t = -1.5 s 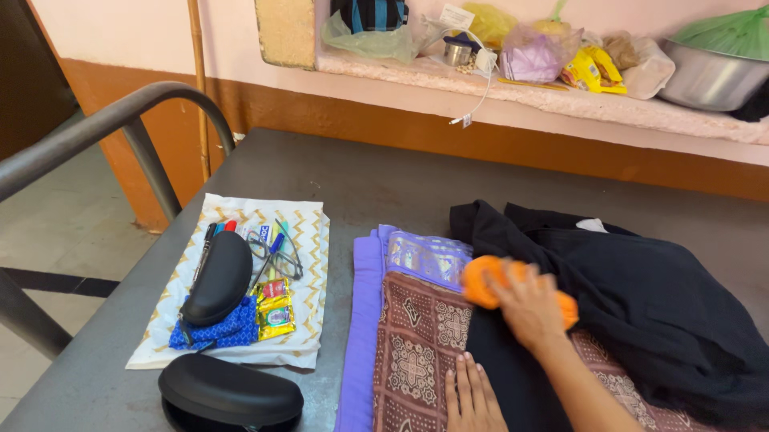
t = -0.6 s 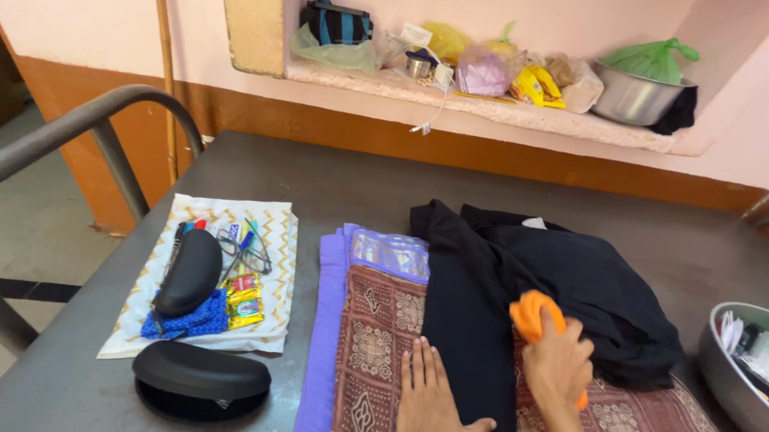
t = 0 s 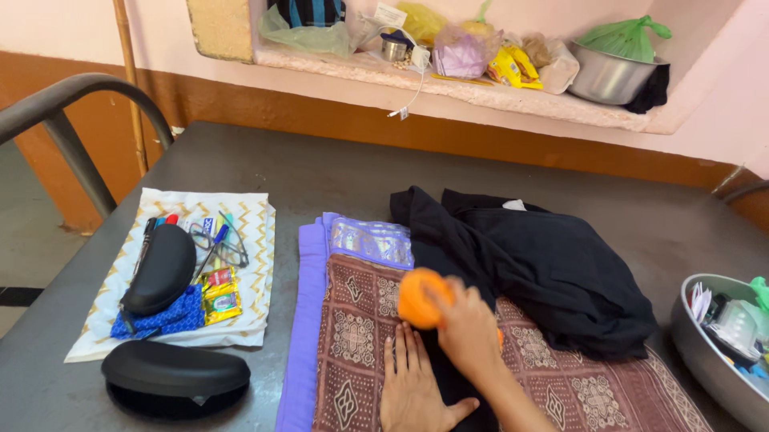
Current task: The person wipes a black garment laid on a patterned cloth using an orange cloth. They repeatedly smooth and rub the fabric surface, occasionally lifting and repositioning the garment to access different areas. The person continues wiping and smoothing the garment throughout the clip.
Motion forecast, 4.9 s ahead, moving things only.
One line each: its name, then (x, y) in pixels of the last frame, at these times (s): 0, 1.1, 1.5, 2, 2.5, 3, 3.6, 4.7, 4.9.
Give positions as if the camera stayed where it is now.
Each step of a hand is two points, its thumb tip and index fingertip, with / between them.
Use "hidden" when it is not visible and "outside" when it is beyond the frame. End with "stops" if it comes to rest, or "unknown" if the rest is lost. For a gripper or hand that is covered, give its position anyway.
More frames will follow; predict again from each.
orange cloth: (437, 306) outside outside outside outside outside outside outside outside
black long-sleeved garment: (511, 266) (533, 307) (543, 315) (530, 299) (523, 292) (522, 274) (522, 272) (528, 295) (528, 295)
left hand: (478, 402)/(411, 332) outside outside outside outside/(449, 379) (401, 326)/(404, 365) (423, 316)/(410, 275) outside outside
right hand: (457, 314)/(449, 284) outside outside outside outside/(485, 383) (508, 366)/(507, 389) (525, 346)/(539, 315) outside outside/(635, 428)

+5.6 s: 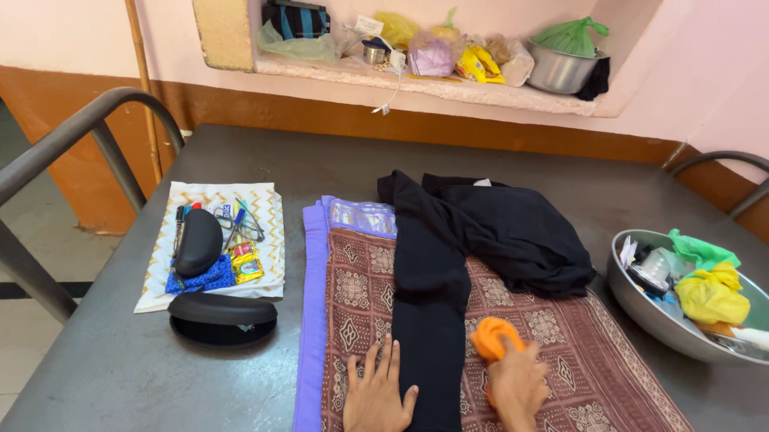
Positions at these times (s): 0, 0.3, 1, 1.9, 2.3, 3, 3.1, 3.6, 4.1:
orange cloth: (501, 350) (419, 358) (418, 394) outside outside (547, 357) (548, 385) stops
left hand: (413, 389)/(391, 343) (414, 393)/(395, 346) (387, 383)/(392, 357) (389, 374)/(390, 357) (394, 378)/(390, 357) (395, 373)/(392, 356) (396, 377)/(392, 361) (405, 427)/(407, 401) (404, 425)/(387, 402)
right hand: (493, 361)/(498, 330) (433, 379)/(425, 336) (429, 420)/(413, 384) outside outside/(451, 417) (528, 391)/(545, 366) (521, 389)/(540, 361) (439, 419)/(450, 388) (412, 424)/(453, 375)

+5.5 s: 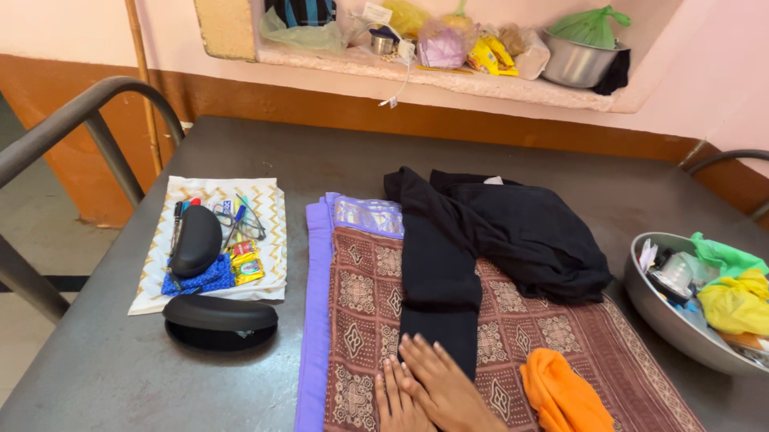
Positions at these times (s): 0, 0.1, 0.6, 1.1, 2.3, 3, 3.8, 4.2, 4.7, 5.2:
black long-sleeved garment: (484, 235) (488, 233) (481, 230) (481, 233) (488, 245) (488, 255) (493, 261) (491, 252) (485, 264) (489, 249)
left hand: (430, 392)/(400, 362) (416, 385)/(402, 362) (417, 328)/(395, 296) (425, 309)/(408, 302) (416, 402)/(403, 397) outside outside outside outside outside
right hand: (416, 370)/(418, 335) (424, 363)/(432, 327) (469, 319)/(482, 310) (471, 324)/(463, 318) (462, 422)/(482, 397) outside outside outside outside outside

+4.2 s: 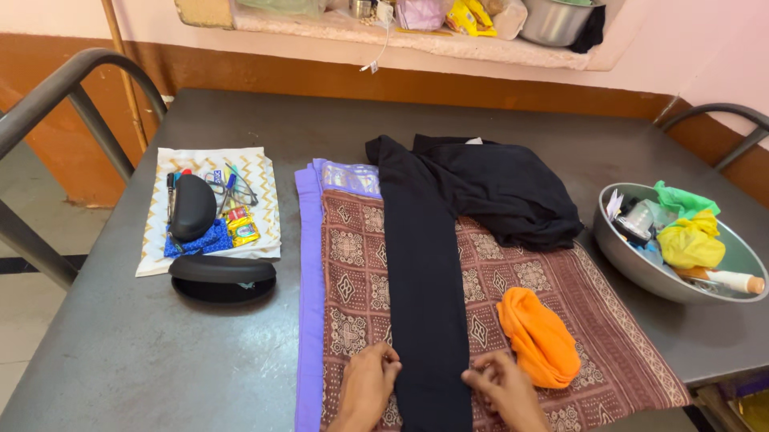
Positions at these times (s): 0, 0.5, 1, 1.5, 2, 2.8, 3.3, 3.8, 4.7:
black long-sleeved garment: (464, 196) (457, 203) (462, 193) (465, 199) (460, 194) (481, 189) (463, 193) (458, 188) (429, 194)
left hand: (395, 366)/(393, 360) outside/(420, 392) (420, 427)/(421, 413) (411, 385)/(399, 378) (410, 402)/(401, 375) (451, 238)/(449, 221) (403, 273)/(419, 250) (364, 195)/(381, 185) (384, 66)/(406, 52)
right hand: (470, 375)/(478, 372) outside/(447, 402) (460, 423)/(454, 409) (450, 392)/(461, 400) (446, 407)/(449, 377) (558, 238)/(561, 233) (520, 299)/(513, 285) unknown

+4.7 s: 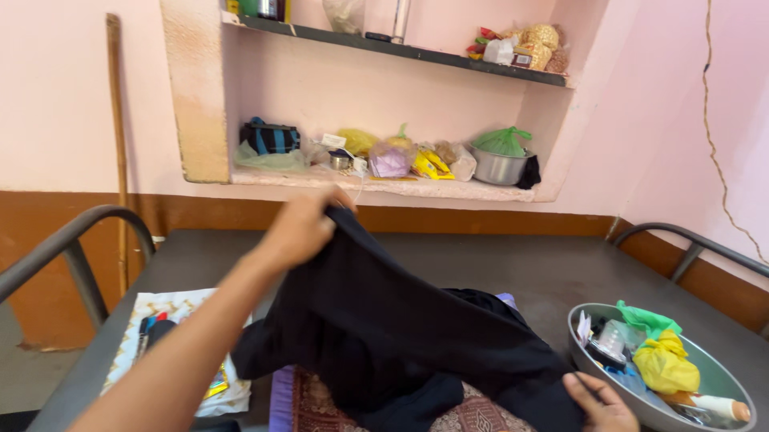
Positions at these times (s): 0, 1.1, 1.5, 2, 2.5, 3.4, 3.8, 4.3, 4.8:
black long-sleeved garment: (384, 330) (391, 351) (381, 352) (392, 269) (334, 245) (318, 344) (305, 352) (318, 376) (317, 387)
left hand: (327, 223)/(347, 210) (302, 383)/(297, 318) (269, 313)/(266, 314) (306, 153)/(306, 132) (317, 97)/(309, 59) (342, 385)/(348, 347) (241, 356)/(266, 325) outside (337, 395)/(356, 343)
right hand: (574, 380)/(577, 374) (513, 401)/(516, 368) (470, 408)/(476, 377) (541, 292)/(549, 289) (711, 275)/(721, 274) (465, 390)/(480, 370) (478, 355)/(479, 331) outside/(555, 401) (546, 383)/(536, 368)

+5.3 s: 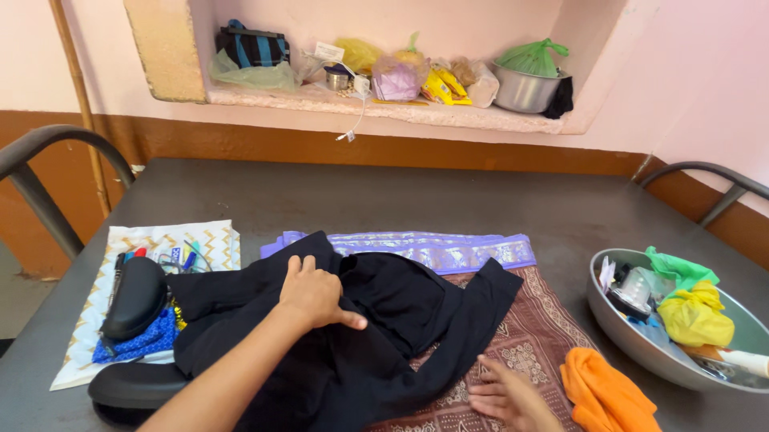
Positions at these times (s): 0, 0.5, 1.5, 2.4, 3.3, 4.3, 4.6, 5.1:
orange cloth: (608, 394) (608, 394) (608, 394) (608, 394) (592, 378) (515, 378) (580, 385) (607, 402)
black long-sleeved garment: (342, 336) (345, 337) (340, 323) (328, 332) (330, 320) (315, 337) (314, 330) (324, 324)
left hand: (356, 331)/(331, 300) (336, 304)/(334, 291) (357, 293)/(347, 274) (385, 426)/(382, 410) (393, 338)/(373, 315) (348, 313)/(335, 313) (340, 312)/(333, 310) (450, 319)/(456, 317)
right hand: (486, 360)/(486, 376) (524, 387)/(530, 378) (569, 322)/(582, 274) (552, 375)/(544, 367) (576, 348)/(602, 328) (514, 371)/(517, 346) (580, 370)/(591, 353) (581, 324)/(586, 316)

